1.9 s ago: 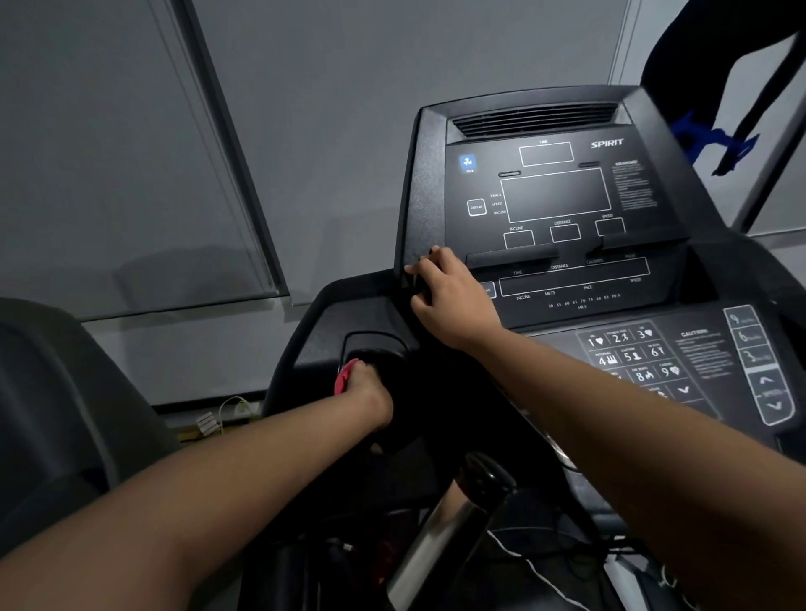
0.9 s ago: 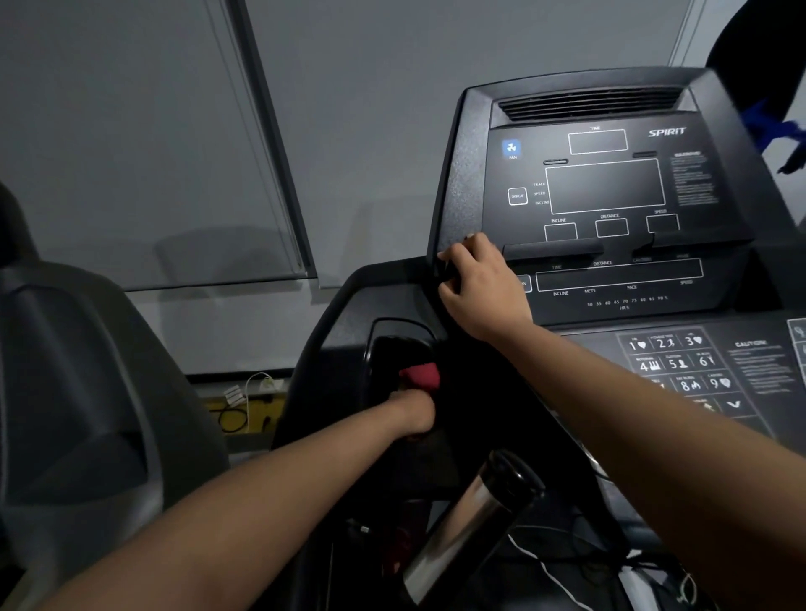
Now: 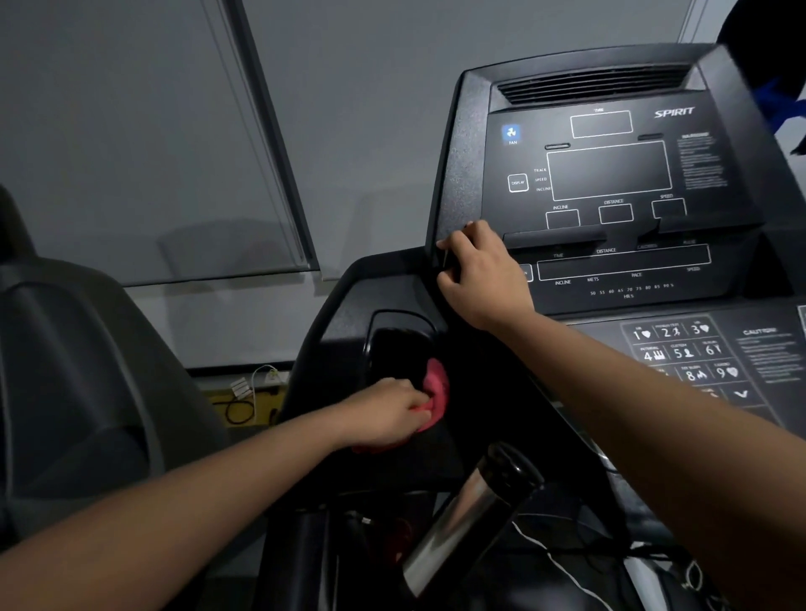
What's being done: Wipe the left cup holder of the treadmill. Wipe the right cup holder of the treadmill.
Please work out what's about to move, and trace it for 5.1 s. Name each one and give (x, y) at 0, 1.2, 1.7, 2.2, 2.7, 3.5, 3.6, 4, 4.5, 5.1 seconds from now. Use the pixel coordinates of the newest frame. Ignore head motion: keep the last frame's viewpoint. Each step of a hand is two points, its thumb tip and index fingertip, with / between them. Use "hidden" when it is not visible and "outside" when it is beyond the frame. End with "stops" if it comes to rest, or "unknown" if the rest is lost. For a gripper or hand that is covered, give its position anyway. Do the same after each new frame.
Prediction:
pink cleaning cloth: (433, 394) (398, 417) (426, 419) (385, 440) (342, 326) (398, 368) (410, 331) (523, 274) (773, 264) outside
left hand: (426, 410)/(413, 423) (402, 418)/(386, 442) (440, 410)/(436, 426) (364, 466)/(391, 421) (331, 351)/(324, 312) (413, 347)/(404, 367) (429, 312)/(411, 312) (509, 231)/(470, 217) (739, 202)/(715, 212) outside
right hand: (446, 267)/(446, 245) (449, 272)/(447, 247) (446, 266)/(447, 245) (451, 270)/(448, 249) (451, 276)/(448, 254) (468, 293)/(448, 288) (480, 281)/(461, 278) (526, 250)/(533, 227) (799, 240)/outside outside

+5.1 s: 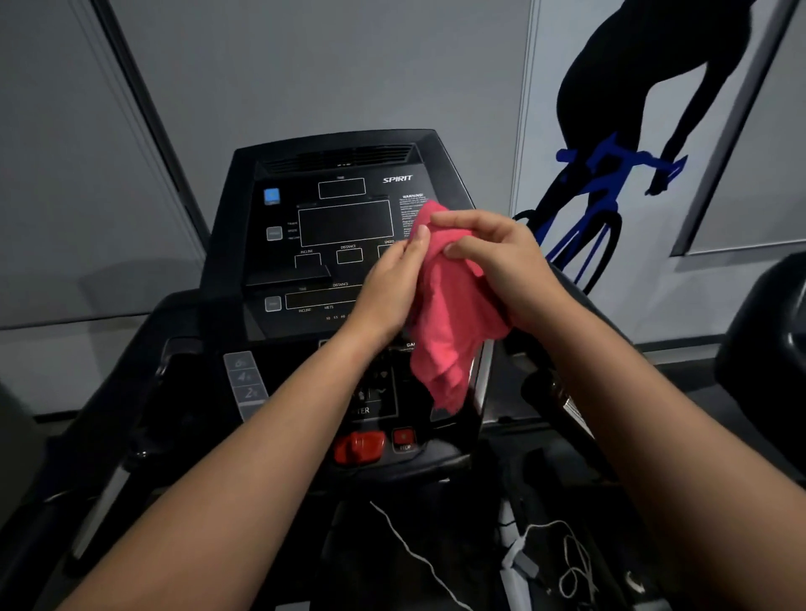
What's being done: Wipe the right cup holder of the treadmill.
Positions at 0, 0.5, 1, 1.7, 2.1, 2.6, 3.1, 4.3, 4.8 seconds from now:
pink cleaning cloth: (451, 302) (439, 280) (554, 272) (526, 258) (544, 276) (543, 277) (535, 278) (536, 285) (545, 265)
left hand: (429, 222)/(442, 245) (445, 208)/(466, 226) (472, 234)/(474, 221) (501, 239)/(481, 200) (496, 241)/(473, 202) stops
right hand: (444, 252)/(429, 222) (419, 262)/(437, 229) (557, 220)/(546, 226) (516, 271)/(505, 248) (512, 272)/(516, 264) (524, 290)/(512, 267) (517, 291)/(513, 257) (511, 296)/(506, 263) (515, 246)/(516, 245)

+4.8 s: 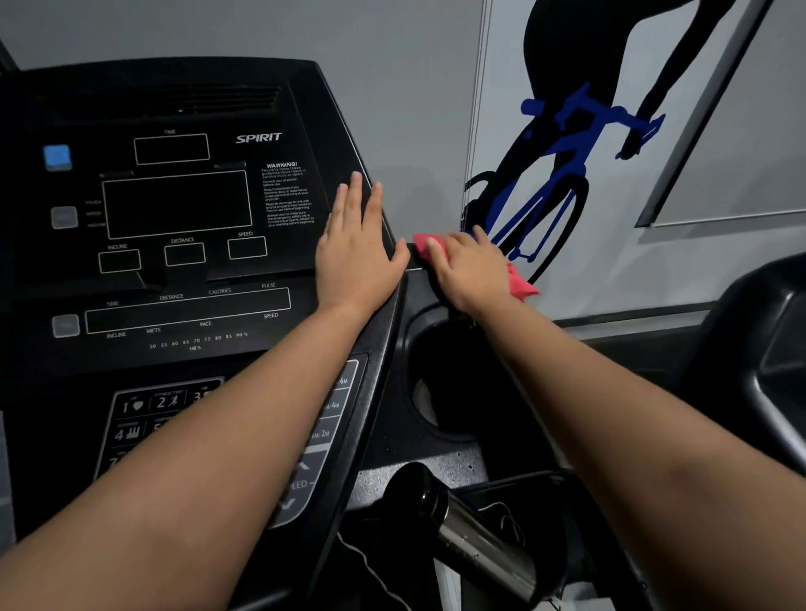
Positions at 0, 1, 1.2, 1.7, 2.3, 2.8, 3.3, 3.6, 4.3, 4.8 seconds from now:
pink cleaning cloth: (472, 265) (470, 317) (470, 310) (492, 322) (479, 331) (400, 431) (437, 427) (474, 435) (427, 434) (434, 443)
right hand: (431, 240)/(439, 235) (425, 347)/(403, 338) (433, 333)/(407, 325) (492, 331)/(481, 312) (403, 339)/(402, 311) (392, 437)/(371, 422) (398, 457)/(372, 437) (430, 468)/(421, 462) (408, 466)/(381, 466) (444, 474)/(411, 461)

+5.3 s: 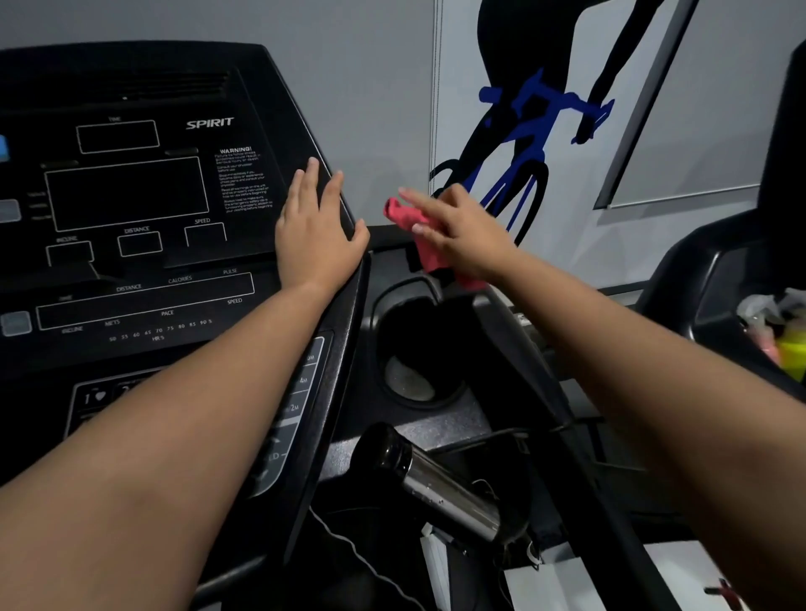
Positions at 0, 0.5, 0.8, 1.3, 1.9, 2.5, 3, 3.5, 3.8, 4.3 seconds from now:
pink cleaning cloth: (428, 242) (464, 313) (422, 296) (440, 322) (448, 288) (479, 351) (454, 303) (475, 380) (488, 296) (495, 335)
left hand: (357, 218)/(334, 170) (356, 219)/(333, 171) (356, 215)/(334, 170) (356, 218)/(334, 169) (368, 241)/(332, 180) stops
right hand: (413, 225)/(402, 191) (463, 310)/(445, 289) (429, 327)/(407, 302) (442, 330)/(446, 300) (435, 289)/(455, 266) (471, 347)/(488, 328) (444, 302)/(455, 280) (459, 372)/(471, 350) (476, 291)/(488, 283) (485, 337)/(486, 310)

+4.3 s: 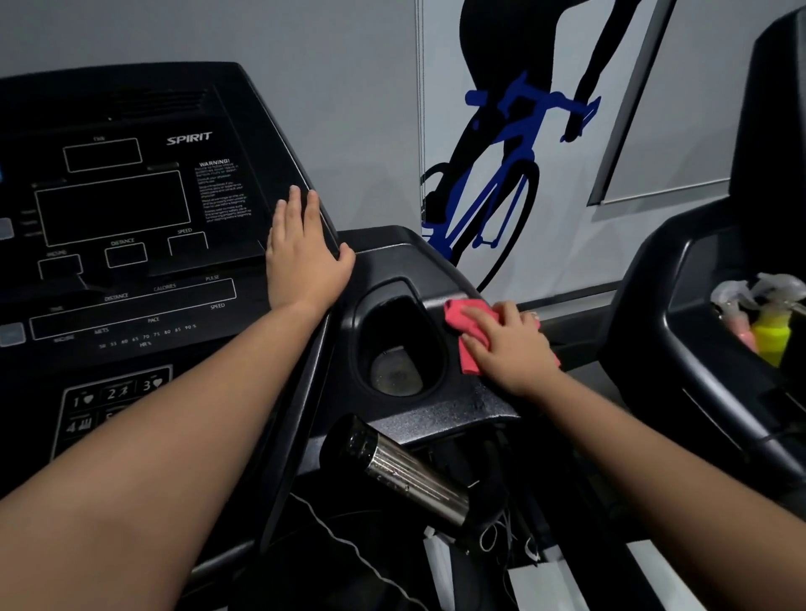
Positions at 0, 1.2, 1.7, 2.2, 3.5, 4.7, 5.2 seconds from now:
pink cleaning cloth: (475, 330) (497, 381) (491, 338) (497, 401) (460, 390) (442, 383) (450, 381)
right hand: (464, 332)/(466, 307) (449, 393)/(440, 354) (484, 330)/(493, 304) (435, 411)/(441, 383) (430, 454)/(381, 423) (387, 437)/(372, 378) (399, 407)/(387, 390)

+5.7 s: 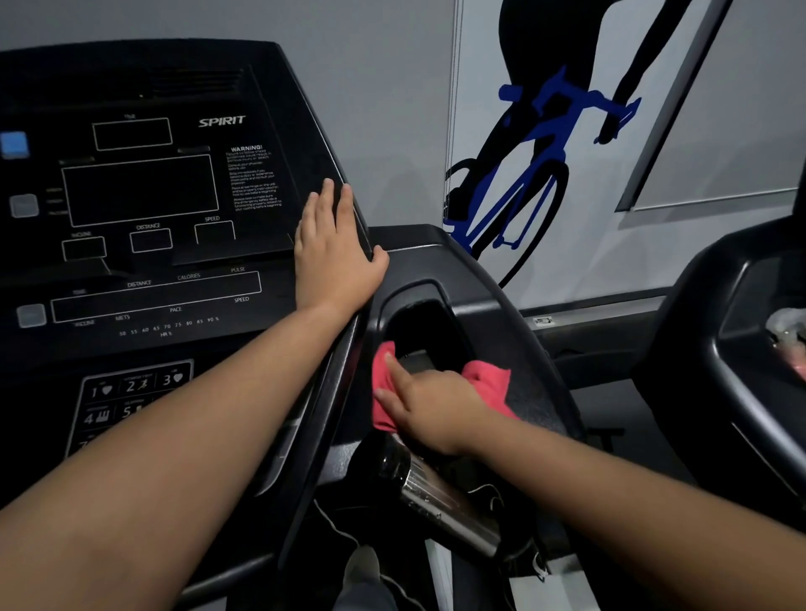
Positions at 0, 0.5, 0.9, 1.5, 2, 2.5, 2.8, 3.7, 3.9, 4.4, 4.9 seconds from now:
pink cleaning cloth: (428, 388) (466, 286) (487, 322) (401, 404) (481, 396) (438, 289) (470, 318) (461, 396) (411, 374) (435, 400) (401, 374)
right hand: (375, 386)/(380, 343) (427, 337)/(425, 325) (439, 372)/(434, 358) (385, 351)/(386, 360) (435, 399)/(432, 385) (414, 336)/(427, 326) (419, 354)/(424, 351) (417, 391)/(417, 402) (401, 374)/(403, 371) (407, 366)/(419, 359) (395, 361)/(406, 368)

